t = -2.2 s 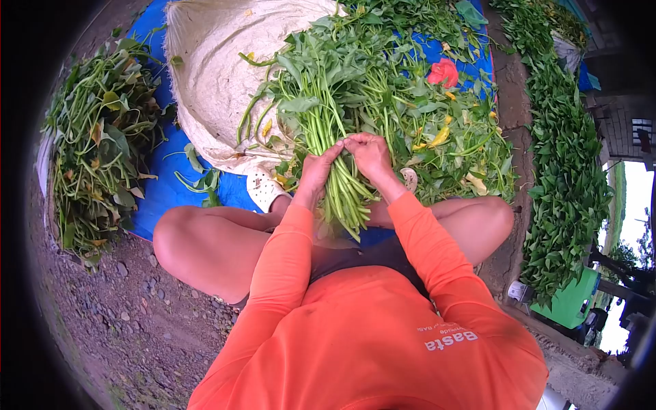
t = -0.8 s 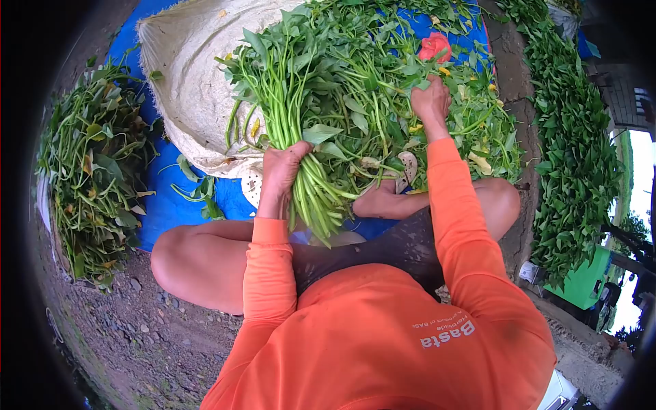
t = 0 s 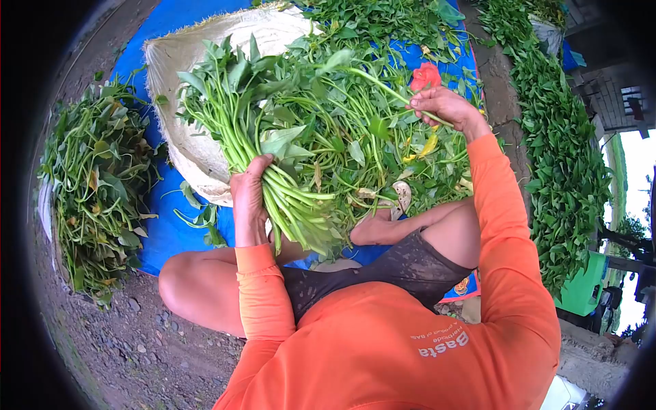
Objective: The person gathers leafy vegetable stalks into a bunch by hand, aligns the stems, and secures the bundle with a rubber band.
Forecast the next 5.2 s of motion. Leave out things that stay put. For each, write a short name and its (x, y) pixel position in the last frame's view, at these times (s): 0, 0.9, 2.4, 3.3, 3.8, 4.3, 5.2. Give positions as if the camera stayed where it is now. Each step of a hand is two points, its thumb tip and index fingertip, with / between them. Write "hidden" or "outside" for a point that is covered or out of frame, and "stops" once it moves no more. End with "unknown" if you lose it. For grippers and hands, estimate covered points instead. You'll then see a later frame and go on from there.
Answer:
bunch of leafy green stalks: (244, 147) (283, 154) (292, 160) (265, 151) (289, 147) (302, 159) (284, 150)
leafy green stalk: hidden hidden hidden (354, 111) (401, 71) (318, 150) hidden
left hand: (266, 155)/(271, 159) (309, 166)/(312, 167) (314, 169)/(316, 171) (291, 169)/(291, 169) (313, 161)/(316, 165) (323, 173)/(327, 175) (305, 161)/(306, 163)
right hand: (411, 104)/(408, 107) (398, 155)/(398, 137) (349, 230)/(341, 208) (369, 132)/(371, 131) (416, 95)/(415, 91) (339, 183)/(338, 181) (400, 169)/(400, 151)

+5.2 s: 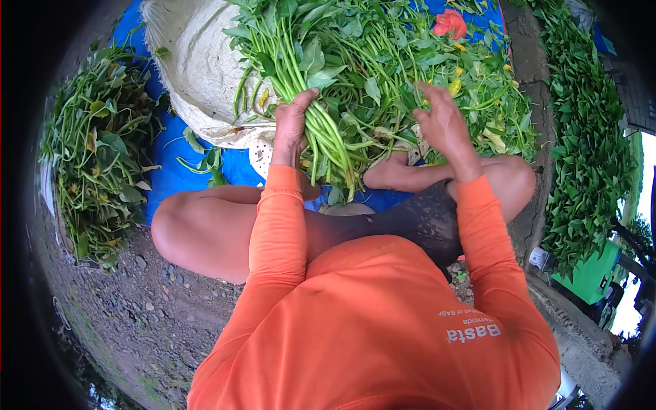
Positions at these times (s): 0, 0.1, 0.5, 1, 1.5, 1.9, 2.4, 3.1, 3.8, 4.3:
bunch of leafy green stalks: (290, 80) (291, 76) (294, 80) (269, 77) (263, 78) (241, 82) (255, 77) (306, 82) (308, 94) (241, 87)
leafy green stalk: hidden hidden hidden hidden hidden hidden (371, 26) (326, 69) (338, 122) hidden
left hand: (314, 91)/(316, 94) (314, 89)/(316, 92) (312, 90)/(321, 90) (279, 85)/(295, 82) (275, 87)/(288, 85) (261, 77)/(263, 80) (279, 77)/(281, 80) (332, 96)/(330, 93) (331, 102)/(329, 103) (261, 82)/(258, 84)
right hand: (421, 104)/(422, 84) (435, 102)/(439, 80) (359, 138)/(357, 129) (421, 136)/(421, 136) (362, 166)/(370, 165) (453, 84)/(454, 77) (413, 49)/(416, 48) (352, 93)/(355, 87) (354, 148)/(355, 142) (431, 102)/(429, 98)

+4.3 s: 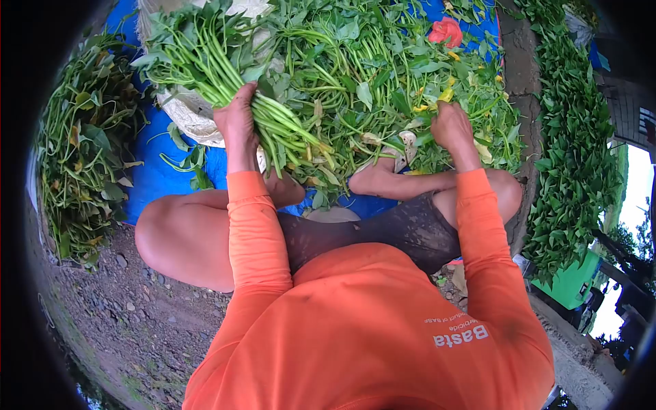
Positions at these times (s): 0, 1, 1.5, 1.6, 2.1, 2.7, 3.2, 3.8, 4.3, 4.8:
bunch of leafy green stalks: (232, 86) (240, 73) (302, 82) (305, 91) (310, 101) stops
long curved green stalk: hidden outside (331, 14) (317, 76) (327, 86) hidden hidden hidden hidden hidden
left hand: (253, 82)/(249, 83) (266, 76)/(265, 77) (327, 94)/(328, 96) (326, 103)/(328, 103) (329, 113)/(331, 116) (338, 121)/(332, 116) (336, 122)/(334, 117) (327, 120)/(329, 125) (326, 121)/(327, 123) (329, 118)/(330, 119)
right hand: (423, 113)/(422, 108) (468, 18)/(457, 14) (373, 84)/(372, 75) (351, 121)/(350, 116) (364, 116)/(361, 117) (343, 157)/(346, 164) (329, 95)/(332, 97) (336, 142)/(332, 142) (336, 141)/(332, 138) (333, 133)/(336, 138)

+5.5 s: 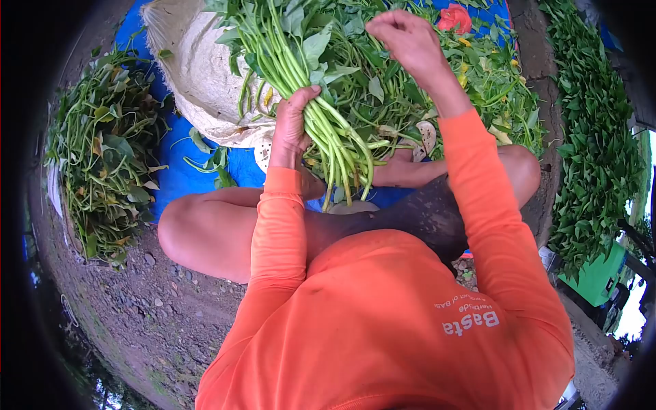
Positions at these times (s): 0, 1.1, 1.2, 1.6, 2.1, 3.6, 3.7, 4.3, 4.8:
bunch of leafy green stalks: (293, 80) (232, 84) (238, 77) (250, 69) (243, 64) (211, 88) (214, 85) (295, 83) (312, 93)
handful of loose leafy stalks: hidden (381, 54) (381, 54) (382, 45) (378, 19) (361, 54) stops
thick curved green stalk: hidden hidden hidden hidden hidden outside outside (418, 6) (334, 22)
left hand: (314, 87)/(316, 87) (258, 83)/(261, 83) (266, 80)/(269, 81) (276, 79)/(273, 77) (269, 70)/(273, 70) (238, 88)/(240, 90) (240, 87)/(244, 87) (319, 96)/(323, 96) (333, 106)/(337, 106)
right hand: (368, 31)/(372, 26) (447, 110)/(445, 104) (417, 90)/(413, 86) (376, 79)/(402, 66) (375, 40)/(403, 26) outside outside (463, 15)/(453, 25) (377, 73)/(373, 56)

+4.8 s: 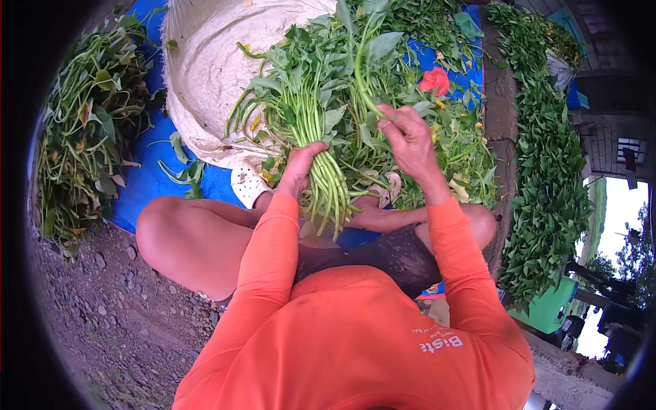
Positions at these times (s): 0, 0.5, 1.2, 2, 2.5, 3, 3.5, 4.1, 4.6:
bunch of leafy green stalks: (309, 128) (308, 134) (308, 135) (307, 138) (307, 137) (310, 136) (271, 115) (261, 106) (254, 105)
thick curved green stalk: (359, 72) (333, 129) (331, 110) hidden hidden hidden hidden hidden hidden
leafy green stalk: hidden hidden hidden (358, 119) (382, 78) (321, 131) hidden hidden hidden
left hand: (325, 144)/(327, 146) (324, 149)/(327, 151) (324, 150)/(325, 152) (325, 152)/(326, 155) (325, 152)/(323, 151) (324, 147)/(327, 152) (290, 121)/(284, 120) (281, 114)/(276, 114) (276, 110)/(274, 112)
right hand: (382, 125)/(380, 109) (347, 157)/(341, 159) (355, 128)/(355, 125) (351, 150)/(350, 152) (385, 113)/(389, 111) (326, 156)/(329, 155) (352, 181)/(356, 180) (352, 114)/(351, 106) (346, 104)/(348, 103)

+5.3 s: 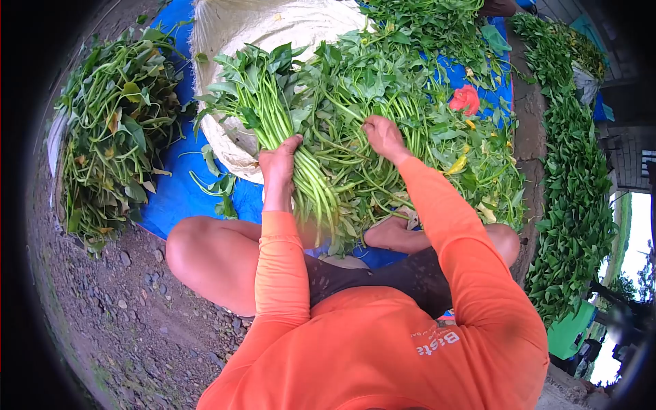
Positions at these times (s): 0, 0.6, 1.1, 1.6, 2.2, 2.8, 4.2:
bunch of leafy green stalks: (277, 129) (317, 131) (338, 153) (342, 154) (306, 127) (304, 121) (331, 131)
leafy green stalk: (342, 109) (410, 66) (351, 148) hidden hidden hidden hidden
leafy green stalk: hidden hidden hidden hidden hidden (394, 133) (492, 78)
left hand: (299, 138)/(296, 138) (339, 144)/(337, 144) (356, 165)/(348, 161) (361, 168)/(352, 160) (327, 139)/(316, 129) (326, 131)/(315, 125) (344, 146)/(342, 147)
right hand: (365, 127)/(367, 125) (438, 129)/(436, 119) (369, 196)/(371, 201) (374, 193)/(372, 198) (471, 176)/(477, 173) (389, 160)/(394, 160) (500, 109)/(498, 107)

